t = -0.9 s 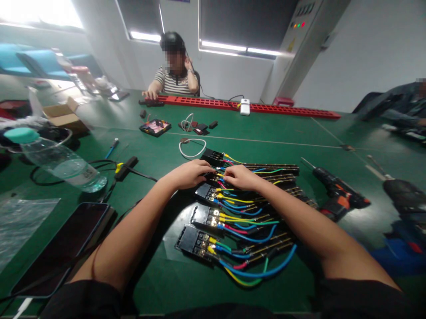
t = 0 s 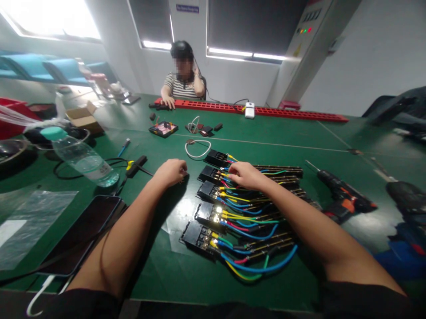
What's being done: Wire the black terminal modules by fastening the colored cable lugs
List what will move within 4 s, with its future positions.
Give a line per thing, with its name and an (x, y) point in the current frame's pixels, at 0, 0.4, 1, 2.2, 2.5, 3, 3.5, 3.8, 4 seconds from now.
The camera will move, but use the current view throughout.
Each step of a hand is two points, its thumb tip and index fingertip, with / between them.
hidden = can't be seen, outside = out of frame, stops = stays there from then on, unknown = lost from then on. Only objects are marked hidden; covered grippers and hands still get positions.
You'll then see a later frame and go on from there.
left hand: (185, 172)/(186, 171) (187, 177)/(186, 177) (191, 174)/(189, 174) (210, 174)/(211, 174) (210, 175)/(210, 174) stops
right hand: (230, 176)/(231, 176) (237, 175)/(239, 177) (231, 182)/(232, 183) (238, 192)/(238, 191) (236, 188)/(237, 191) (238, 185)/(240, 186) (239, 179)/(241, 180) (238, 179)/(240, 180) (237, 180)/(238, 182)

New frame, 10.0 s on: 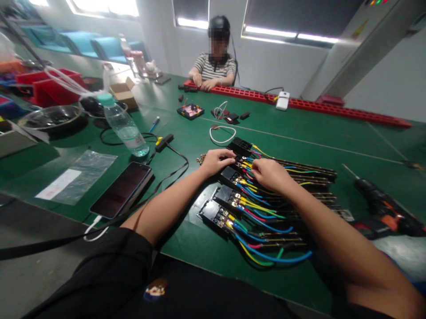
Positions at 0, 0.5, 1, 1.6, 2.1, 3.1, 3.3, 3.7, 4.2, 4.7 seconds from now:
left hand: (235, 161)/(235, 157) (236, 159)/(235, 156) (237, 158)/(237, 155) (236, 158)/(236, 155) (237, 160)/(237, 158) (240, 163)/(241, 162) stops

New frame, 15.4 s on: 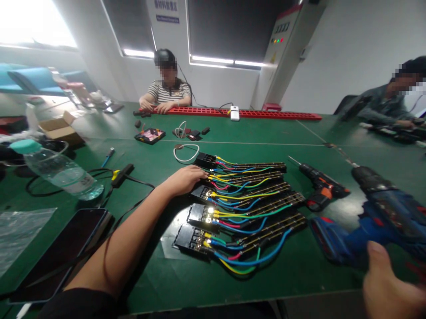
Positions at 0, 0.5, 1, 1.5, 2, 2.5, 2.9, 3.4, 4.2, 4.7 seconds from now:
blue cordless drill: (383, 217) (385, 217) (343, 201) (285, 179) (271, 177) (267, 174) (260, 168) (248, 158) (248, 147) (250, 146)

